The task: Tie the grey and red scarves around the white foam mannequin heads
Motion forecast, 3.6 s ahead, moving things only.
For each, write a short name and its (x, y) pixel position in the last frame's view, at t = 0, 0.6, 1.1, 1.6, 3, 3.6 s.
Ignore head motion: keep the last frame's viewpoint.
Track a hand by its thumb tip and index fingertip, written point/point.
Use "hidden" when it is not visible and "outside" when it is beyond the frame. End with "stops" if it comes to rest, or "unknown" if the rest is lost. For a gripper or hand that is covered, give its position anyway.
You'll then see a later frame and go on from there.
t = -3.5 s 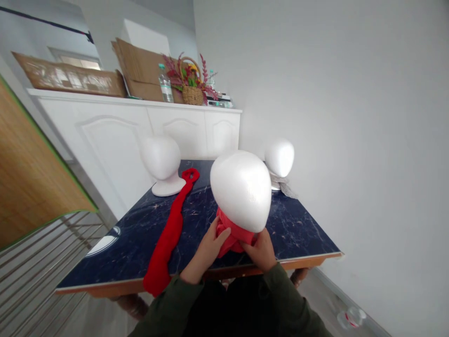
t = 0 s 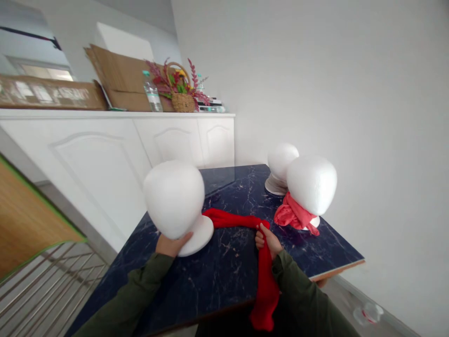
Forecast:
white foam mannequin head: (176, 204) (249, 245) (251, 248) stops
long red knit scarf: (261, 234) (284, 259) (283, 258) (281, 253) (253, 305) (245, 303)
left hand: (189, 231)/(179, 221) (250, 275)/(241, 254) unknown
right hand: (259, 221)/(257, 228) (269, 226)/(266, 232) (267, 229)/(263, 234) (270, 249)/(268, 244) (257, 313)/(256, 306) (276, 286)/(274, 284)

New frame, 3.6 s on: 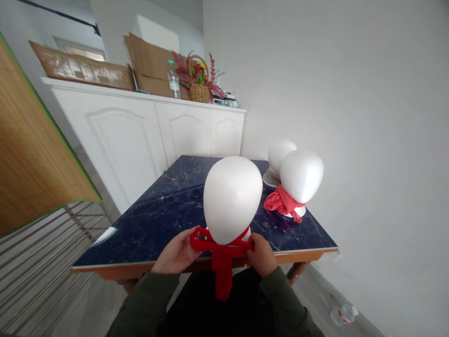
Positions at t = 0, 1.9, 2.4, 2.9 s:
white foam mannequin head: (232, 203) (329, 209) stops
long red knit scarf: (222, 254) (306, 250) stops
left hand: (198, 232)/(200, 229) (301, 254)/(289, 220) (271, 250)/(268, 228) (226, 235)/(236, 227)
right hand: (252, 250)/(250, 248) (321, 242)/(315, 239) (334, 267)/(341, 266) (232, 233)/(225, 221)

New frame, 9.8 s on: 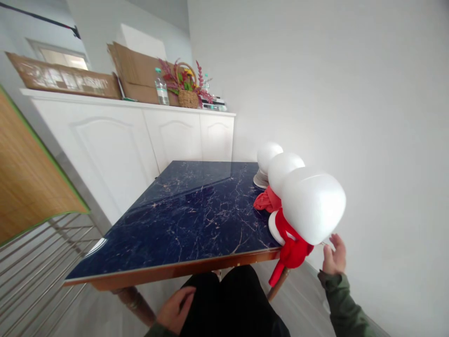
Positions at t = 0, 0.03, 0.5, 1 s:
white foam mannequin head: (311, 208) (311, 208) (309, 208) (225, 189)
long red knit scarf: (293, 248) (293, 248) (292, 250) (223, 242)
left hand: (191, 295)/(198, 293) (200, 289)/(205, 286) (297, 260)/(285, 220) (223, 227)/(214, 204)
right hand: (324, 245)/(331, 236) (326, 240)/(332, 229) (326, 231)/(313, 218) (238, 211)/(233, 205)

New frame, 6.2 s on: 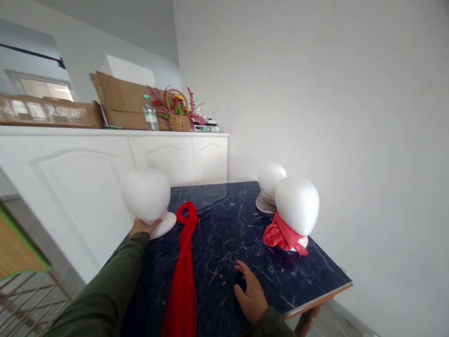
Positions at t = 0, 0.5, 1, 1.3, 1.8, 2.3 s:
white foam mannequin head: (297, 209) (297, 208) (297, 208) (287, 221) (278, 244) (277, 241)
coral red silky scarf: (282, 235) (282, 235) (284, 236) (274, 258) (243, 273) (270, 303)
left hand: (162, 218)/(149, 212) (188, 309)/(175, 282) (247, 331)/(247, 303) (279, 300)/(262, 262) (223, 277)/(224, 275) (215, 228)/(213, 229)

